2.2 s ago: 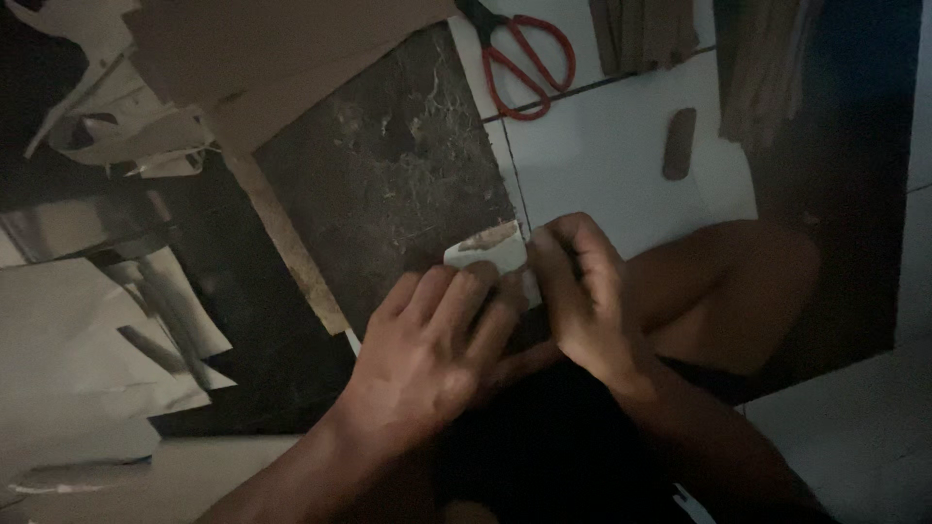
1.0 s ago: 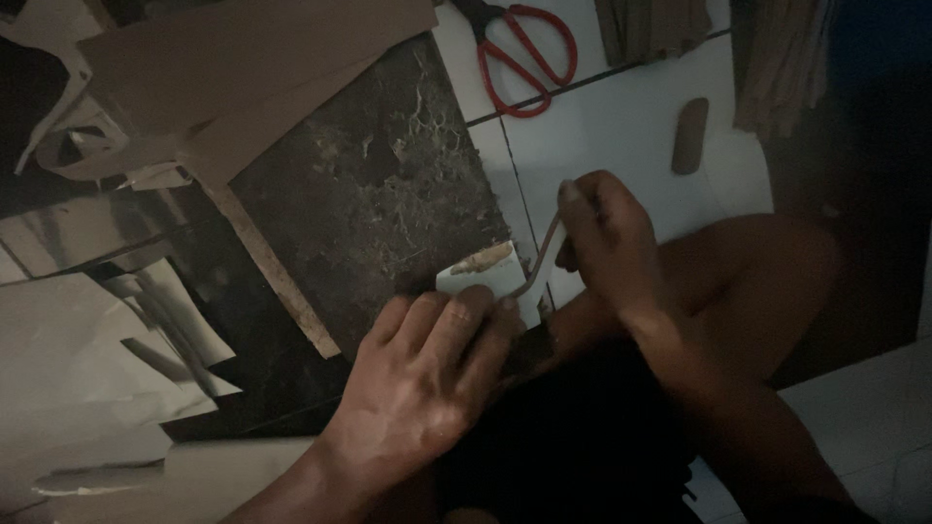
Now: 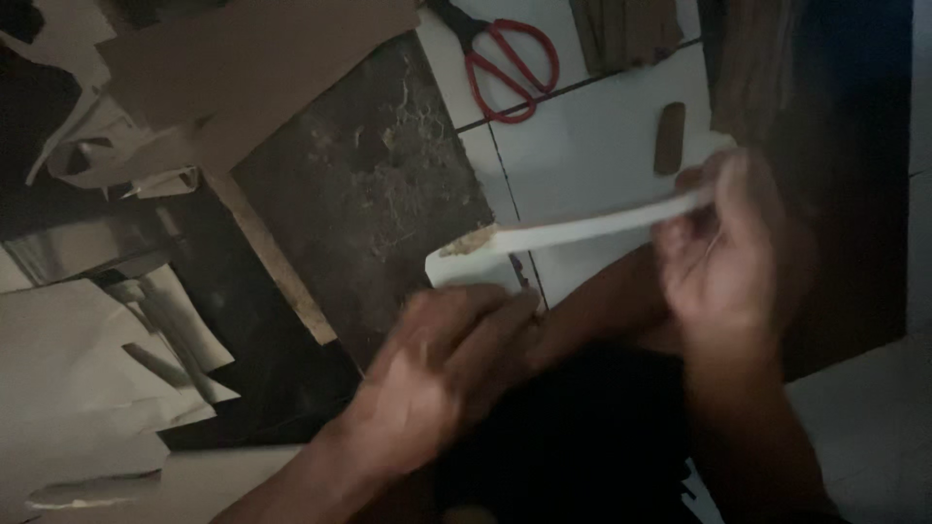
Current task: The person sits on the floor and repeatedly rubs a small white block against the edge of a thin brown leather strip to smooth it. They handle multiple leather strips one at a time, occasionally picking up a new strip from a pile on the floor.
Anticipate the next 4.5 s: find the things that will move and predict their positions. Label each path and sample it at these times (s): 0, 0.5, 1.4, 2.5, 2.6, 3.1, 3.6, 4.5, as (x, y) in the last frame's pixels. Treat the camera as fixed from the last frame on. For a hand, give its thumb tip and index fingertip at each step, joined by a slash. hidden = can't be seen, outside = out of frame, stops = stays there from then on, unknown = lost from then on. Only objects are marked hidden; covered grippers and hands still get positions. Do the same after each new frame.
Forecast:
thin brown leather strip with white backing: (604, 223) (490, 298) (486, 314) (512, 301) (511, 298) (518, 299) (524, 294) (534, 278)
left hand: (531, 353)/(533, 285) (454, 332)/(477, 284) (455, 356)/(493, 314) (466, 358)/(494, 316) (467, 359)/(491, 318) (465, 357)/(493, 324) (482, 366)/(491, 321) (483, 363)/(494, 325)
right hand: (729, 171)/(709, 190) (547, 332)/(547, 300) (553, 295)/(536, 294) (536, 261)/(530, 276) (538, 257)/(530, 273) (547, 240)/(539, 259) (554, 222)/(547, 239) (556, 199)/(552, 220)

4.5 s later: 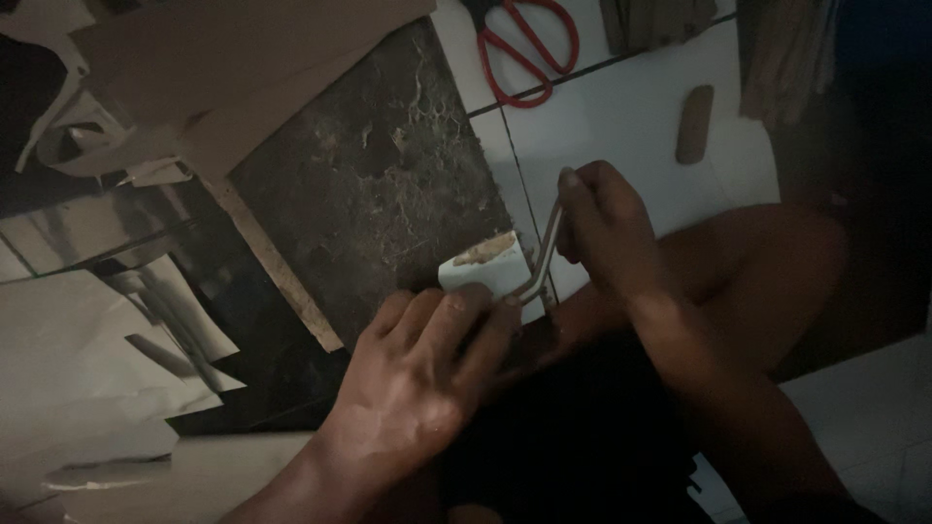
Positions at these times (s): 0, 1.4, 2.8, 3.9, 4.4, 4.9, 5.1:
thin brown leather strip with white backing: (543, 259) outside hidden hidden hidden hidden hidden
thin brown leather strip with white backing: hidden hidden (325, 357) (513, 288) (529, 282) (540, 272) (547, 262)
left hand: (491, 346)/(502, 307) (274, 166)/(260, 76) (464, 347)/(484, 289) (521, 355)/(503, 316) (500, 349)/(509, 314) (492, 349)/(505, 323) (496, 346)/(503, 328)
right hand: (566, 177)/(561, 200) (689, 1)/outside (561, 295)/(531, 269) (543, 243)/(534, 258) (554, 214)/(552, 231) (568, 190)/(564, 207) (571, 185)/(565, 201)

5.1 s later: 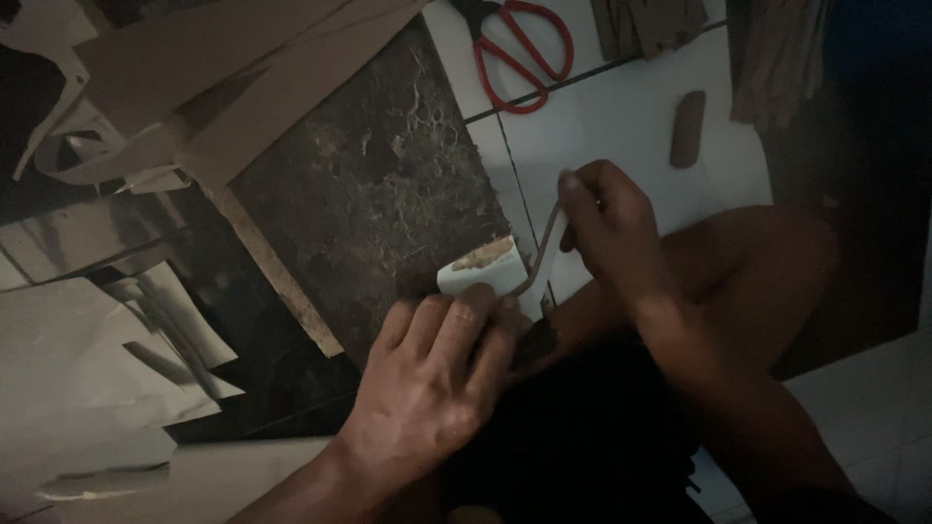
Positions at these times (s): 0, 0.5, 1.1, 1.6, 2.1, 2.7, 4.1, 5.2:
thin brown leather strip with white backing: (542, 256) (558, 232) (457, 273) (486, 311) (496, 303) (516, 289) (520, 286) (533, 261)
left hand: (492, 338)/(499, 321) (511, 329)/(518, 300) (439, 256)/(479, 235) (450, 355)/(465, 297) (458, 351)/(485, 304) (508, 366)/(500, 300) (479, 366)/(496, 313) (486, 366)/(496, 318)
right hand: (565, 180)/(560, 197) (598, 152)/(595, 171) (557, 380)/(554, 355) (529, 296)/(512, 263) (544, 290)/(523, 279) (570, 257)/(552, 239) (540, 223)/(539, 239) (546, 182)/(549, 201)

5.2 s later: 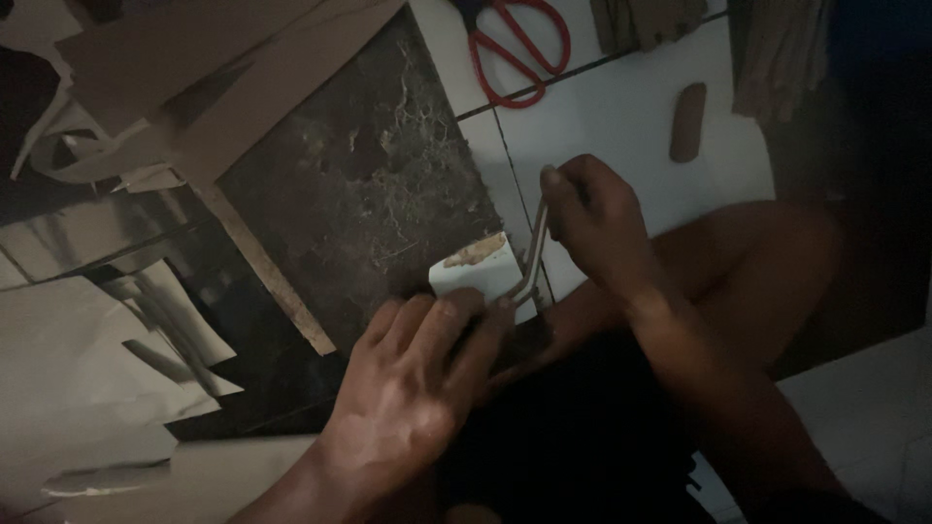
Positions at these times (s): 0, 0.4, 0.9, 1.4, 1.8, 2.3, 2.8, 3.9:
thin brown leather strip with white backing: (534, 253) (534, 244) (608, 176) outside hidden hidden hidden hidden
thin brown leather strip with white backing: hidden hidden hidden hidden hidden (441, 297) (318, 359) (499, 283)
left hand: (487, 359)/(498, 310) (483, 348)/(501, 305) (468, 358)/(501, 309) (261, 133)/(226, 60) (193, 58)/(167, 16) (411, 378)/(435, 305) (444, 342)/(472, 283) (502, 370)/(491, 305)
right hand: (547, 174)/(549, 193) (543, 168)/(549, 191) (679, 106)/(672, 124) (658, 4)/outside (656, 74)/(654, 75) (576, 231)/(567, 210) (550, 282)/(514, 267) (527, 241)/(523, 257)

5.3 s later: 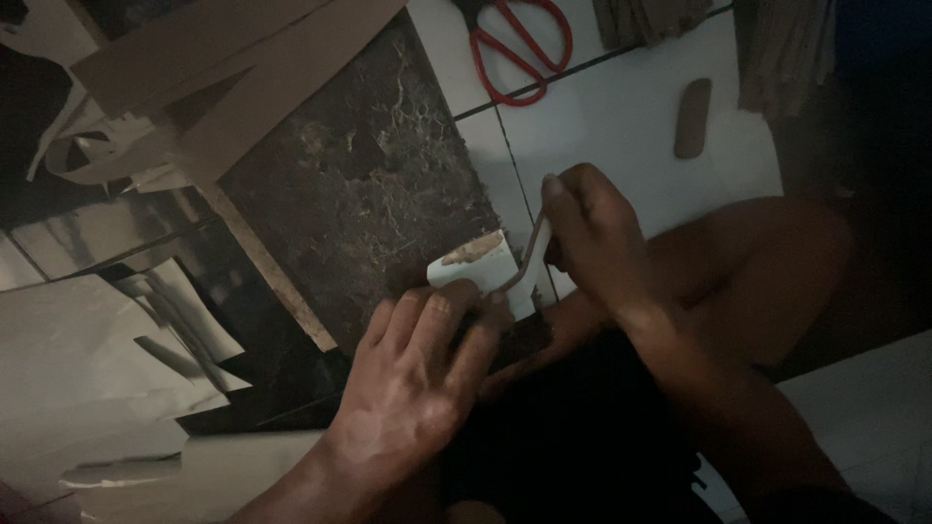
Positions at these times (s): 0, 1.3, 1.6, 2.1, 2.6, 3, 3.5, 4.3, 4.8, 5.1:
thin brown leather strip with white backing: (530, 255) (608, 208) (459, 269) (475, 287) (485, 296) (484, 302) (511, 288) (518, 287) (526, 283) (528, 278)
left hand: (471, 345)/(492, 310) (491, 352)/(522, 293) (430, 274)/(443, 235) (424, 346)/(447, 298) (447, 339)/(480, 293) (454, 350)/(487, 307) (484, 339)/(506, 298) (481, 349)/(496, 307) (478, 351)/(492, 320) (481, 350)/(494, 320)
right hand: (549, 182)/(547, 202) (745, 153)/(724, 178) (539, 388)/(526, 366) (525, 291)/(503, 259) (532, 285)/(516, 275) (525, 297)/(519, 285) (538, 260)/(530, 265) (541, 232)/(536, 250) (545, 212)/(541, 230) (542, 201)/(541, 221)

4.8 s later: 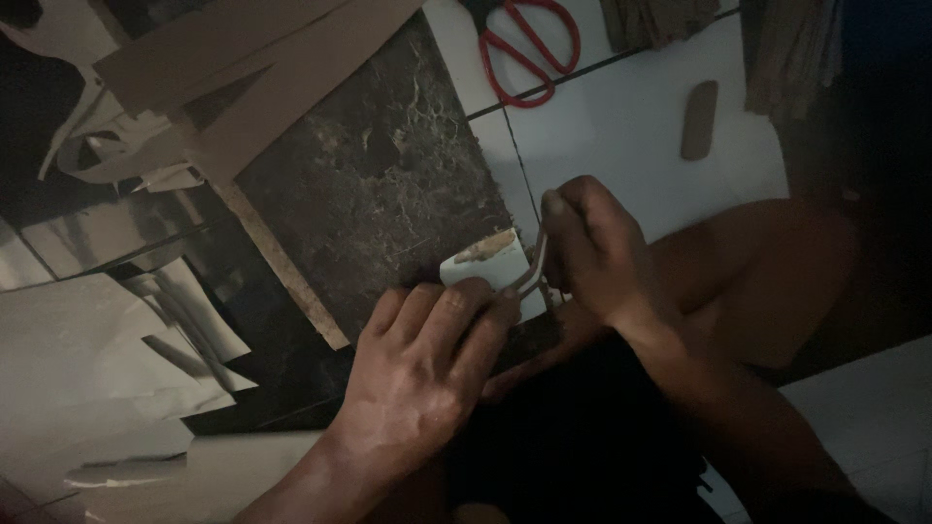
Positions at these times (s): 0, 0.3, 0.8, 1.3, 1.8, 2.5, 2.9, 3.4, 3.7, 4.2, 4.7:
thin brown leather strip with white backing: (534, 271) (536, 266) (536, 257) (535, 248) (532, 244) (717, 71) outside hidden hidden hidden hidden
thin brown leather strip with white backing: hidden hidden hidden hidden hidden hidden hidden hidden (451, 287) (321, 361) (498, 296)
left hand: (486, 337)/(501, 306) (490, 336)/(502, 306) (492, 332)/(498, 301) (496, 336)/(508, 306) (494, 332)/(511, 308) (413, 307)/(433, 252) (234, 61)/(231, 5) (169, 101)/outside (419, 373)/(436, 284) (453, 347)/(474, 291) (488, 385)/(478, 311)
right hand: (553, 201)/(548, 220) (550, 191)/(548, 212) (546, 181)/(546, 203) (543, 170)/(544, 193) (537, 162)/(538, 188) (769, 62)/(781, 53) outside (651, 73)/(646, 78) (550, 268)/(530, 228) (546, 293)/(518, 268) (551, 283)/(527, 263)

